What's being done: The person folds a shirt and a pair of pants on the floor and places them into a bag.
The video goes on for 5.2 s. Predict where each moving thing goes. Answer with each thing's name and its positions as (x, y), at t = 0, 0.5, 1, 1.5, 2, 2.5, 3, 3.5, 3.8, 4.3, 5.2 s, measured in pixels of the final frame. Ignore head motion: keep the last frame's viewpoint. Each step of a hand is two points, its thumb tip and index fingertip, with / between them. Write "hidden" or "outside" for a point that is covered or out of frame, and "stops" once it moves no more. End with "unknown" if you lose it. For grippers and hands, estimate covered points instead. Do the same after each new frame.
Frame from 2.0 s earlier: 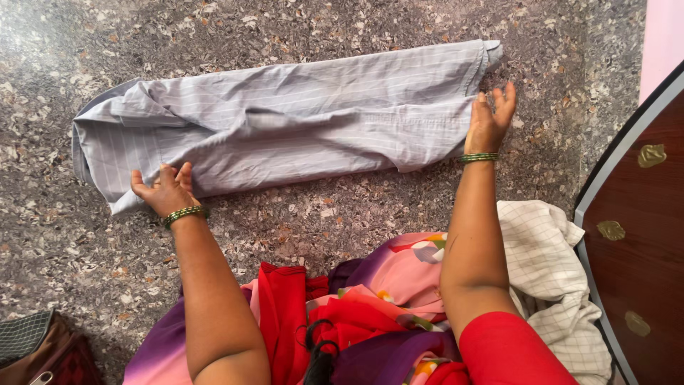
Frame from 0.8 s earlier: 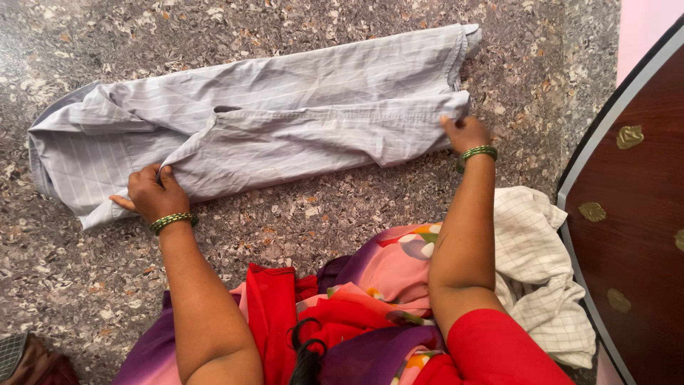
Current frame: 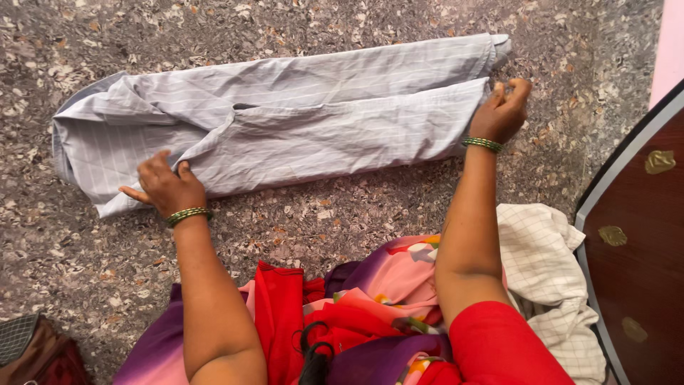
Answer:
light grey striped shirt: (276, 121) (253, 126) (268, 126) (266, 127) (266, 126) (267, 124) (270, 170) stops
left hand: (184, 164)/(167, 153) (316, 138)/(304, 111) (270, 132)/(256, 107) (270, 133)/(256, 106) (269, 135)/(255, 107) (271, 134)/(256, 106) (269, 134)/(257, 107) (269, 135)/(255, 107) (268, 148)/(254, 121) (275, 176)/(260, 149) (274, 177)/(261, 150)
right hand: (501, 83)/(504, 85) (336, 131)/(335, 105) (429, 104)/(441, 83) (325, 138)/(323, 112) (495, 113)/(501, 110) (446, 145)/(456, 144) (379, 133)/(386, 112) (402, 117)/(414, 90) (414, 125)/(428, 101) (399, 141)/(414, 115) (412, 118)/(426, 94)

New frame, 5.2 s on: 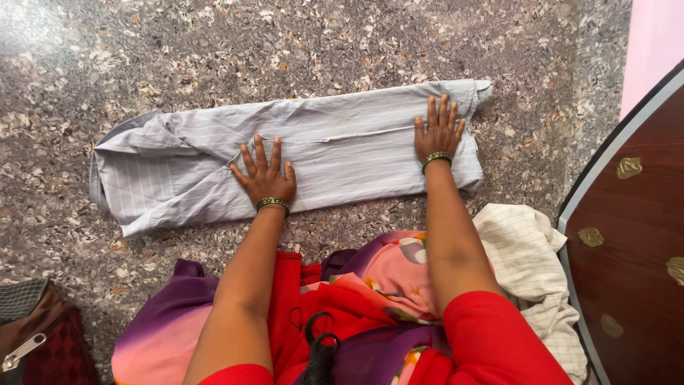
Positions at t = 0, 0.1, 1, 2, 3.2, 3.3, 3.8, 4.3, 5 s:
left hand: (287, 164)/(276, 138) (287, 163)/(276, 137) (286, 161)/(263, 135) (286, 158)/(264, 133) stops
right hand: (419, 116)/(433, 96) (418, 117)/(432, 96) (359, 109)/(369, 84) (299, 132)/(301, 107) (258, 142)/(258, 118) (273, 130)/(275, 105) (418, 103)/(430, 81) (423, 102)/(437, 81) (384, 111)/(393, 87)

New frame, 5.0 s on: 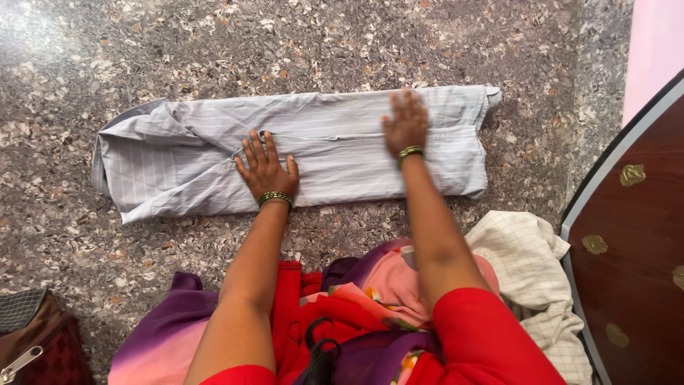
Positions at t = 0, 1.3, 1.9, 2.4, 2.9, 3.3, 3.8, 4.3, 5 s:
light grey striped shirt: (293, 151) (297, 150) (308, 151) (289, 153) (292, 153) (274, 153) (278, 150) (315, 150) (316, 147)
right hand: (386, 116)/(395, 92) (455, 151)/(486, 145) (463, 147)/(481, 132) (391, 145)/(398, 133) (418, 117)/(434, 96) (368, 136)/(378, 111) (394, 150)/(390, 120) (486, 147)/(492, 143) (486, 135)/(509, 124)

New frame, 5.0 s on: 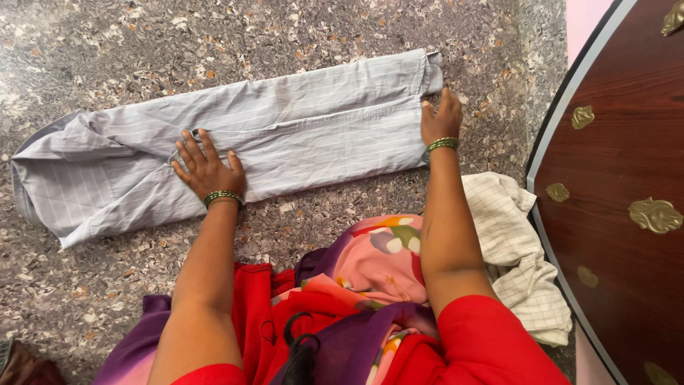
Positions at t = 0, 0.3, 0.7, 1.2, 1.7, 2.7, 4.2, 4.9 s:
light grey striped shirt: (231, 145) (233, 147) (235, 146) (227, 149) (196, 147) (229, 147) (200, 153) (168, 152)
left hand: (229, 154)/(199, 130) (230, 154)/(198, 130) (230, 153)/(199, 129) (313, 123)/(298, 101) (257, 121)/(286, 107) (348, 118)/(341, 92) (265, 113)/(278, 96) (277, 133)/(262, 119)
right hand: (425, 103)/(446, 87) (367, 112)/(375, 89) (419, 132)/(451, 118) (411, 121)/(412, 107) (299, 170)/(307, 138) (333, 115)/(335, 101) (352, 126)/(353, 106) (289, 126)/(293, 113)

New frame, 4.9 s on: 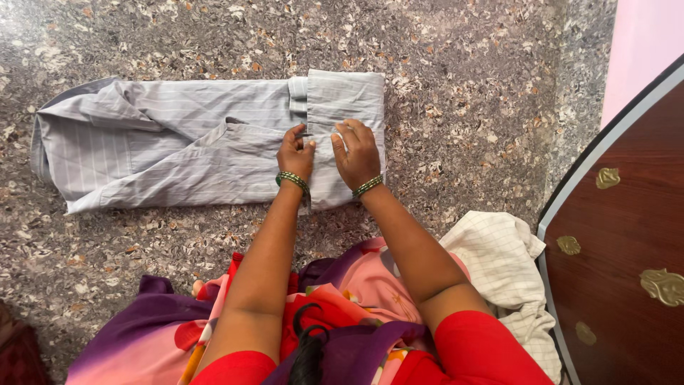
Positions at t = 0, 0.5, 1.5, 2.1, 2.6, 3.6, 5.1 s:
light grey striped shirt: (212, 142) (209, 144) (225, 149) (220, 158) (208, 156) (212, 158) (240, 174)
left hand: (315, 142)/(303, 126) (332, 126)/(321, 99) (350, 163)/(341, 136) (285, 140)/(307, 124) (261, 161)/(261, 158) (260, 143)/(245, 119) (302, 180)/(287, 158)
right hand: (332, 138)/(338, 126) (306, 165)/(315, 129) (373, 150)/(385, 136) (301, 154)/(311, 124) (285, 167)/(284, 138) (306, 137)/(309, 111) (286, 163)/(280, 139)

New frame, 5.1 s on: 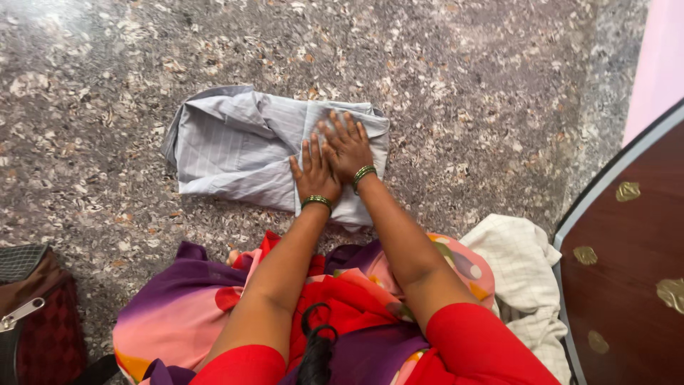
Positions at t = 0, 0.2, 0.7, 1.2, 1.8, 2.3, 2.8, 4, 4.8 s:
light grey striped shirt: (278, 152) (274, 147) (272, 129) (274, 127) (270, 127) (268, 129) (270, 128) (270, 126) (278, 132)
left hand: (335, 165)/(323, 142) (336, 161)/(317, 133) (300, 147)/(280, 123) (300, 143)/(278, 120) (339, 89)/(334, 86) (334, 57)/(336, 58) (386, 87)/(395, 63) (361, 72)/(357, 40) (340, 147)/(336, 120)
right hand: (323, 146)/(320, 122) (322, 123)/(322, 99) (319, 93)/(321, 70) (312, 150)/(319, 124) (316, 156)/(329, 130) (318, 156)/(342, 127) (318, 157)/(343, 124) (320, 154)/(340, 125) (379, 142)/(396, 132)

